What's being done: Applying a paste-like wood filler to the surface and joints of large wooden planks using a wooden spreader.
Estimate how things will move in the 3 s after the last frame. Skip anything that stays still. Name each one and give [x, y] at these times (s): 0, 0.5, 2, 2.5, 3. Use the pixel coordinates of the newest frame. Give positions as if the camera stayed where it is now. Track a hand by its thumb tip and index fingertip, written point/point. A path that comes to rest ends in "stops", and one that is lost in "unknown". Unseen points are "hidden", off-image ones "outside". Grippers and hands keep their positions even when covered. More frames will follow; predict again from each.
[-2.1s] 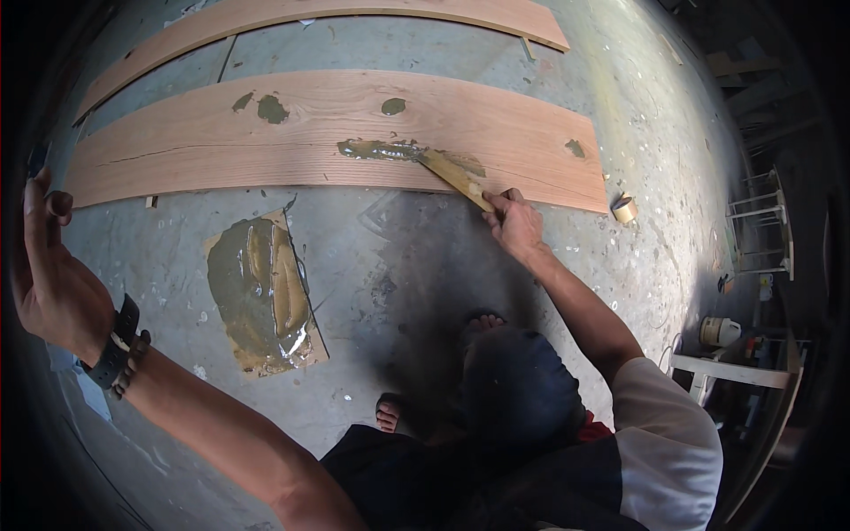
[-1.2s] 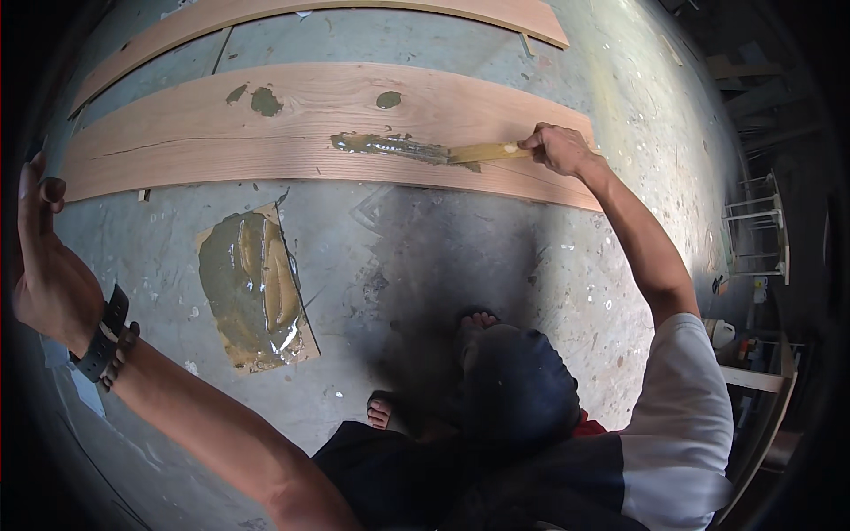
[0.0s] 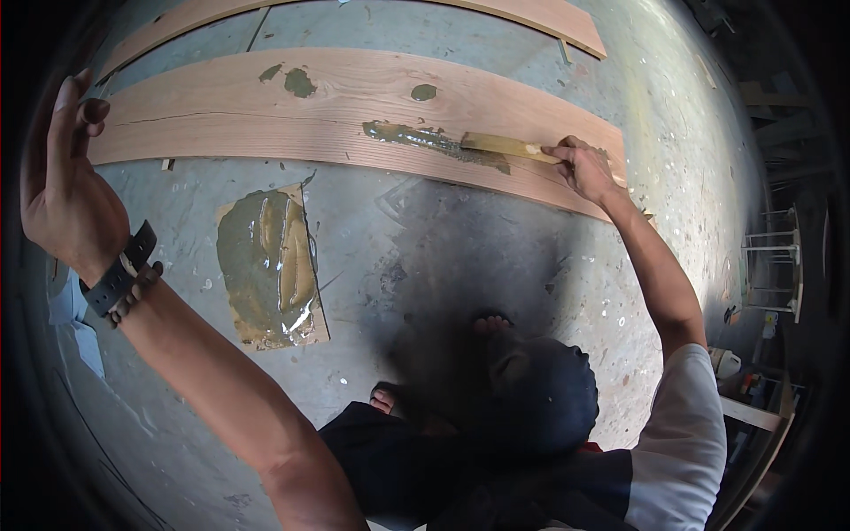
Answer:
flat wooden spreader stick: [511, 147] [492, 142] [365, 266] [564, 220] [548, 211]
right hand: [562, 167]/[546, 150] [543, 149]/[523, 142] [404, 276]/[394, 282] [571, 251]/[564, 248] [545, 245]/[545, 238]

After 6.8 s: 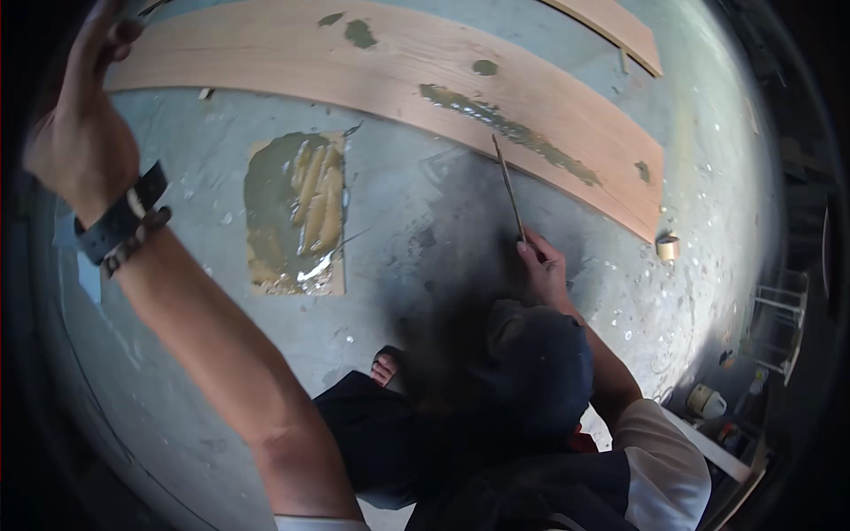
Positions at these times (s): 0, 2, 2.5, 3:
flat wooden spreader stick: [510, 191] [595, 222] [609, 218] [625, 210]
right hand: [518, 245]/[519, 230] [597, 263]/[603, 254] [616, 259]/[623, 245] [643, 246]/[645, 232]

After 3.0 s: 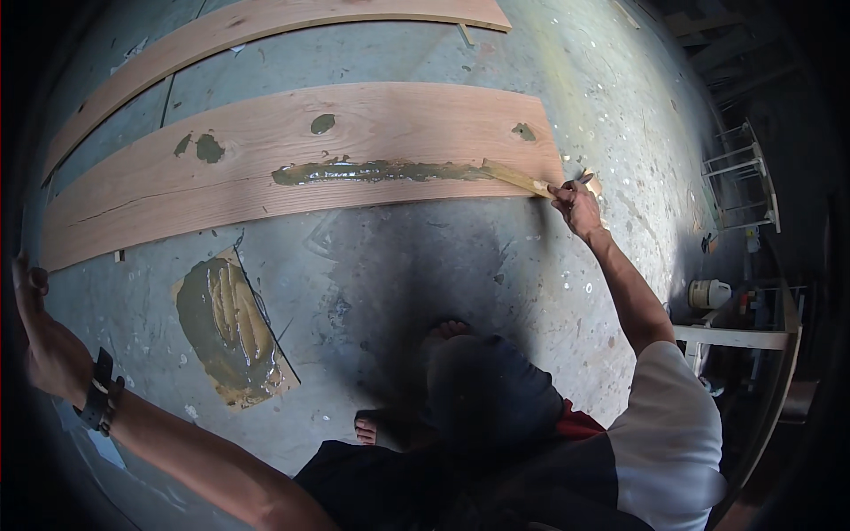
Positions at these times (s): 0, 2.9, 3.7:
flat wooden spreader stick: [522, 179] [548, 211] [258, 291]
right hand: [557, 204]/[551, 190] [566, 242]/[570, 230] [292, 286]/[295, 285]

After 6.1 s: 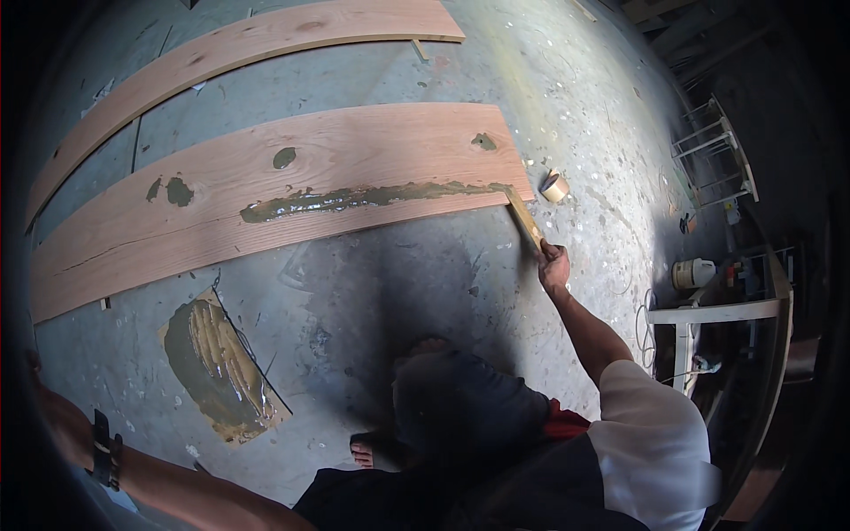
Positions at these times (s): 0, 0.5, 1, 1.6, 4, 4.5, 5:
flat wooden spreader stick: [526, 222] [512, 217] [523, 206] [223, 309] [521, 216] [495, 219] [511, 220]
right hand: [533, 251]/[538, 239] [524, 249]/[529, 240] [524, 246]/[529, 234] [252, 307]/[252, 302] [525, 247]/[532, 243] [509, 257]/[516, 241] [514, 254]/[524, 246]

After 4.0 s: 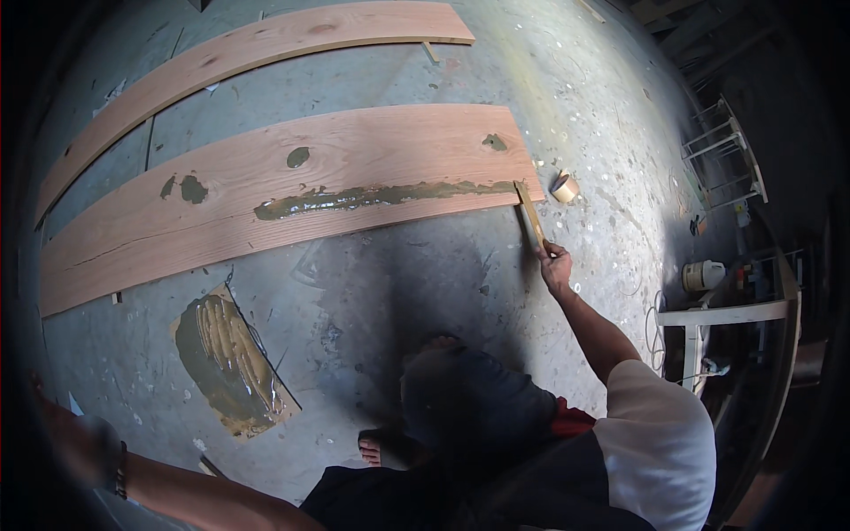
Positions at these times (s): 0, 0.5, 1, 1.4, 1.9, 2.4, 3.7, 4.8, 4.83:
flat wooden spreader stick: [531, 216] [506, 219] [522, 220] [318, 318] [282, 327] [270, 364] [259, 199] [281, 196] [279, 195]
right hand: [535, 247]/[542, 243] [520, 257]/[526, 241] [525, 254]/[534, 246] [366, 317]/[361, 315] [285, 312]/[297, 315] [299, 358]/[284, 347] [303, 185]/[284, 180] [316, 187]/[308, 183] [315, 186]/[304, 182]

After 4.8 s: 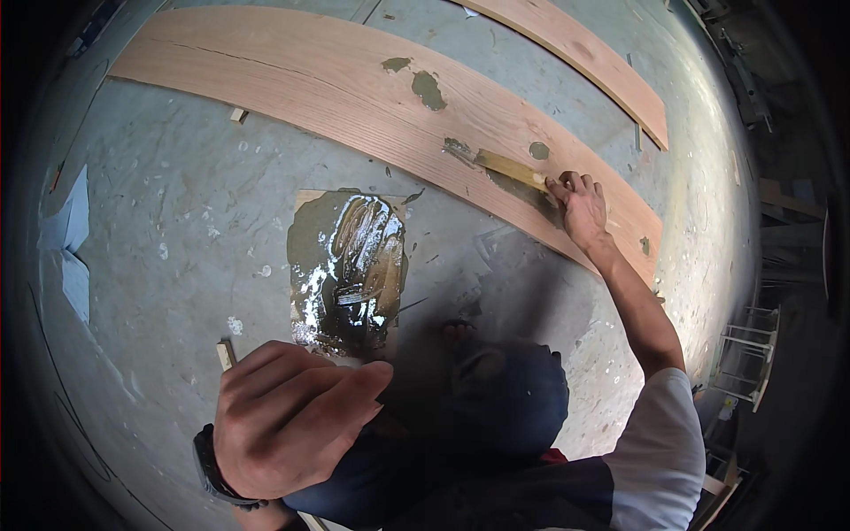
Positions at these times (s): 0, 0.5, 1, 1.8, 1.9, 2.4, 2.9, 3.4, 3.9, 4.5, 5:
flat wooden spreader stick: [515, 170] [507, 168] [465, 201] [484, 208] [465, 198] [426, 229] [397, 268] [432, 181] [453, 138] [450, 132] [455, 141]
left hand: [376, 405]/[380, 370] [380, 415]/[366, 381] [374, 406]/[367, 376] [351, 403]/[344, 370] [353, 402]/[347, 369] [194, 398]/[126, 314] [197, 404]/[121, 316] [192, 396]/[132, 325] [195, 399]/[134, 325] [212, 425]/[136, 348] [213, 424]/[139, 345]
right hand: [554, 193]/[543, 180] [539, 214]/[535, 195] [475, 238]/[472, 231] [472, 249]/[488, 230] [459, 244]/[474, 223] [455, 251]/[447, 246] [425, 278]/[421, 285] [461, 209]/[450, 206] [494, 164]/[488, 151] [501, 153]/[491, 142] [504, 160]/[492, 151]

